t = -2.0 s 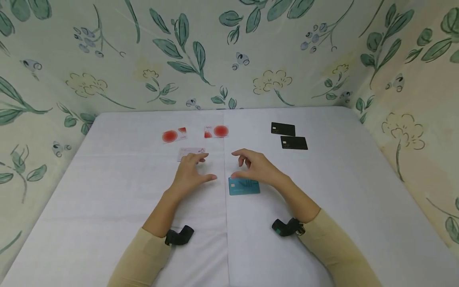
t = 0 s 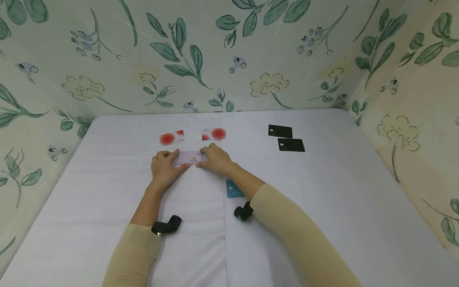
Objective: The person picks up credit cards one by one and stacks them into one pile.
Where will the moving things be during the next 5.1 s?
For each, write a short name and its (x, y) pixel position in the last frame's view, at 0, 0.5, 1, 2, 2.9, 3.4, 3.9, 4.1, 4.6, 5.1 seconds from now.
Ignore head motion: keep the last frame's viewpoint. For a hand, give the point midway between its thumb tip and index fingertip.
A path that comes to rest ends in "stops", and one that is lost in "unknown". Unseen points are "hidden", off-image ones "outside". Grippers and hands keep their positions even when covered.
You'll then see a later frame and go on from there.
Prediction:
pale pink floral card: (189, 158) (189, 159) (190, 159) (192, 159) (200, 161) (207, 164) (214, 167) (218, 169) (228, 174) (238, 179)
left hand: (185, 157) (184, 159) (184, 159) (187, 160) (195, 165) (201, 168) (208, 171) (212, 173) (222, 178) (232, 182)
right hand: (202, 158) (203, 159) (203, 157) (203, 159) (213, 163) (220, 165) (228, 169) (231, 171) (241, 175) (252, 180)

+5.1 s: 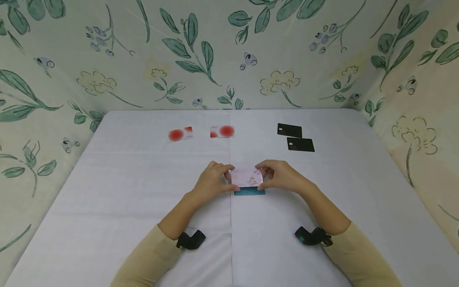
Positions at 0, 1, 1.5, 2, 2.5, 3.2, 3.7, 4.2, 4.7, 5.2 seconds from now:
pale pink floral card: (247, 177) (249, 184) (250, 184) (250, 184) (251, 184) (255, 186) stops
left hand: (240, 180) (242, 188) (241, 188) (242, 188) (242, 188) (245, 178) (262, 163) (286, 150) (296, 139) (298, 145)
right hand: (260, 179) (262, 188) (263, 187) (263, 188) (264, 188) (268, 178) (280, 163) (300, 149) (313, 140) (315, 141)

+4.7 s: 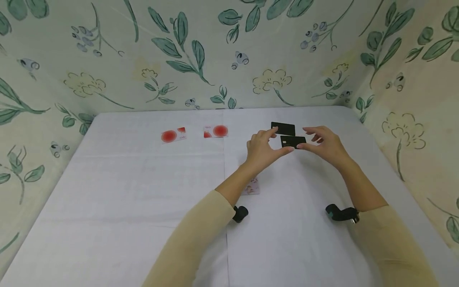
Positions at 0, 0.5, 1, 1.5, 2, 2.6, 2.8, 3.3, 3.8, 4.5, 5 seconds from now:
black chip card: (293, 142) (293, 142) (293, 142) (292, 146) (289, 151) (288, 155) (288, 154) (285, 153) (283, 152) (277, 152) (273, 152)
left hand: (289, 137) (291, 144) (292, 148) (289, 150) (284, 149) (283, 154) (283, 154) (282, 152) (279, 153) (274, 153) (268, 152)
right hand: (306, 138) (307, 139) (303, 142) (303, 146) (302, 152) (301, 155) (301, 154) (298, 152) (297, 151) (290, 155) (287, 155)

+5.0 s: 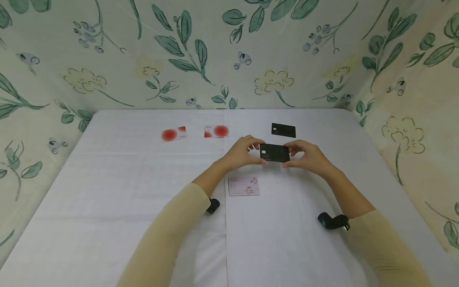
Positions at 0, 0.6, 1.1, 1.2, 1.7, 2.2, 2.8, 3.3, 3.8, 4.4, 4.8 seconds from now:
black chip card: (275, 153) (266, 156) (255, 165) (254, 167) (250, 172) (247, 179) (245, 184) stops
left hand: (270, 153) (260, 156) (249, 166) (247, 169) (242, 174) (239, 182) (238, 186) stops
right hand: (288, 157) (279, 160) (270, 169) (268, 171) (264, 175) (261, 181) (260, 185) stops

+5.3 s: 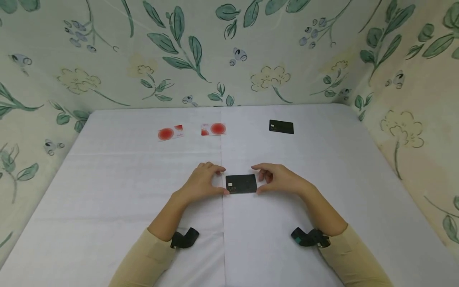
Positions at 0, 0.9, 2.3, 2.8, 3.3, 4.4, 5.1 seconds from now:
white card with red circles: (214, 129) (214, 129) (214, 129) (213, 130) (216, 133) (218, 137) (220, 141)
left hand: (230, 182) (216, 150) (207, 132) (209, 132) (210, 134) (213, 136) (215, 140)
right hand: (258, 181) (261, 156) (228, 131) (226, 131) (227, 133) (229, 138) (232, 142)

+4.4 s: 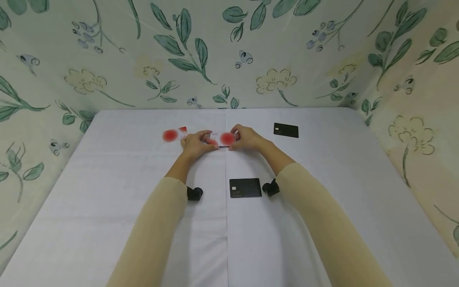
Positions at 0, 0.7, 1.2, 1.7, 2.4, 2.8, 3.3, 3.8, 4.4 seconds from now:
white card with red circles: (223, 140) (225, 144) (228, 146) (232, 150) (236, 156) (238, 160) (241, 167) (244, 175) (246, 180)
left hand: (217, 138) (220, 142) (222, 145) (226, 149) (231, 155) (231, 160) (235, 167) (238, 175) (238, 181)
right hand: (234, 140) (237, 145) (240, 148) (244, 152) (250, 158) (251, 163) (255, 170) (259, 177) (262, 182)

